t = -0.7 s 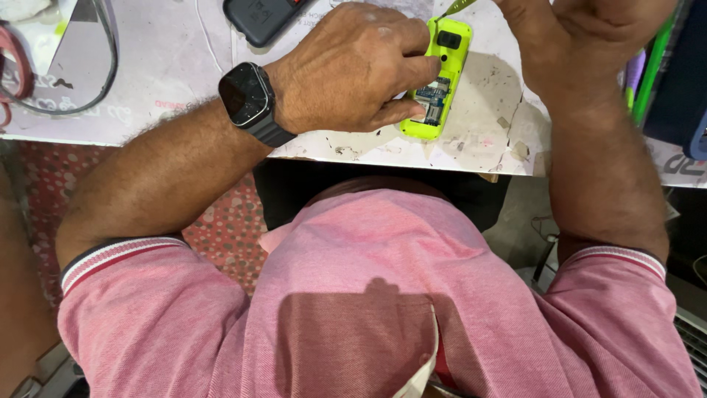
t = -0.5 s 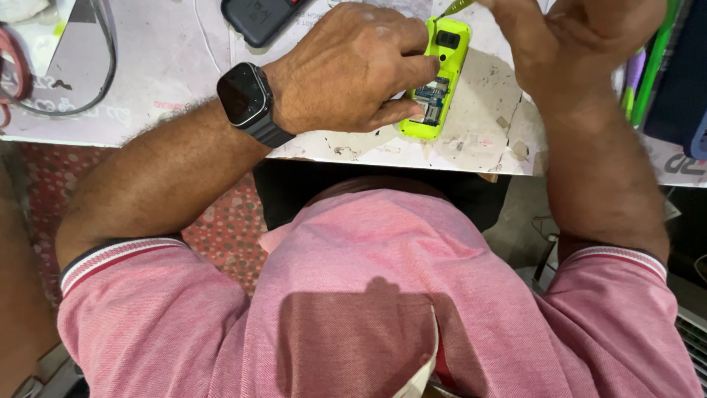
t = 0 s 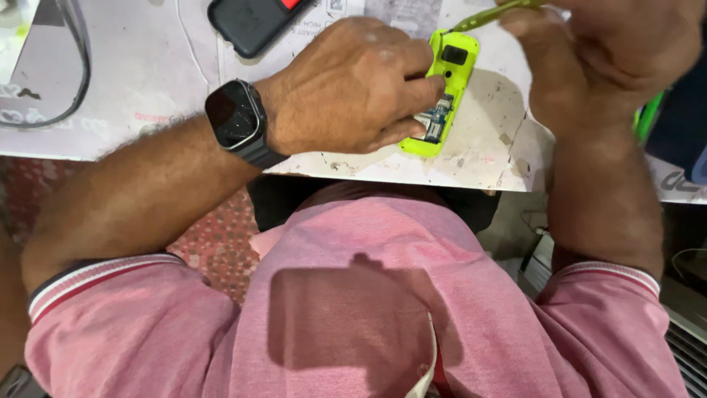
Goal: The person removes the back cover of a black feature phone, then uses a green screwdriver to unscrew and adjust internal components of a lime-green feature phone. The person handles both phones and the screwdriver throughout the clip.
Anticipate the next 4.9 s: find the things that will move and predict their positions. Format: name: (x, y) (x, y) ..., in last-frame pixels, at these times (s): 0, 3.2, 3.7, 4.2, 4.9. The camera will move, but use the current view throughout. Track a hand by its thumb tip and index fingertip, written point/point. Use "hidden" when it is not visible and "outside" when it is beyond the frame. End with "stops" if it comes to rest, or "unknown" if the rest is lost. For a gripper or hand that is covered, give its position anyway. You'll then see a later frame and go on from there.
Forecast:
lime-green feature phone: (441, 93) (430, 68) (431, 66) (433, 66) (438, 81)
green screwdriver: (495, 12) hidden (441, 27) (440, 32) (448, 41)
left hand: (415, 138)/(426, 95) (401, 130)/(404, 92) (405, 136)/(404, 96) (404, 132)/(405, 95) (409, 147)/(418, 105)

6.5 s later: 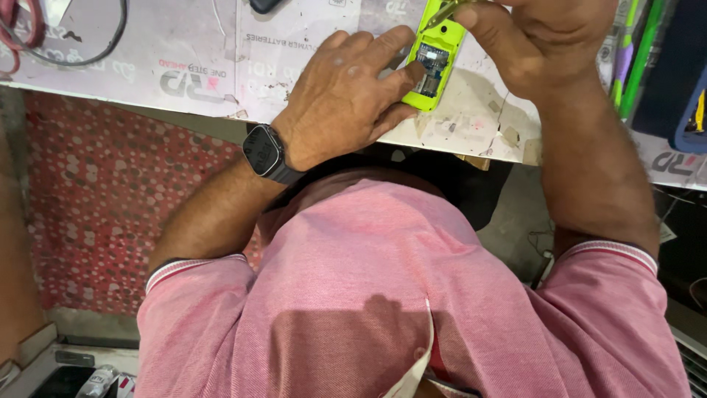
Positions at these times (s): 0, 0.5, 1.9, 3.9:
left hand: (411, 112)/(416, 72) (414, 113)/(414, 73) (415, 114)/(419, 70) (409, 89)/(403, 42)
right hand: (466, 19)/(484, 15) (477, 15)/(514, 30) (483, 16)/(518, 33) outside/(505, 11)

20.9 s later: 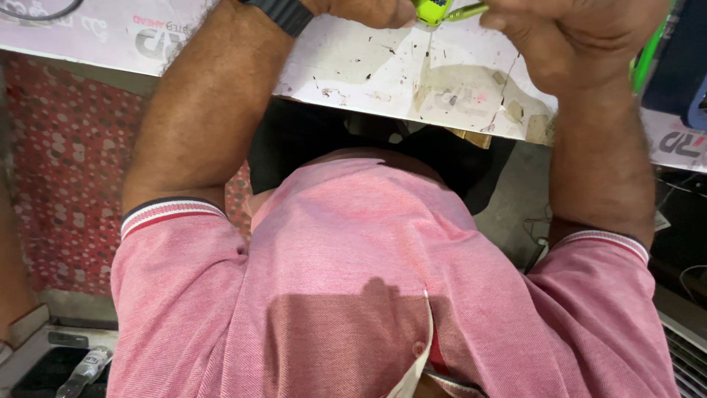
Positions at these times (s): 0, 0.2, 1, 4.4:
green screwdriver: (471, 11) (467, 7) (487, 14) outside
right hand: (492, 22)/(502, 10) (484, 18)/(487, 5) (483, 13)/outside outside/(574, 3)

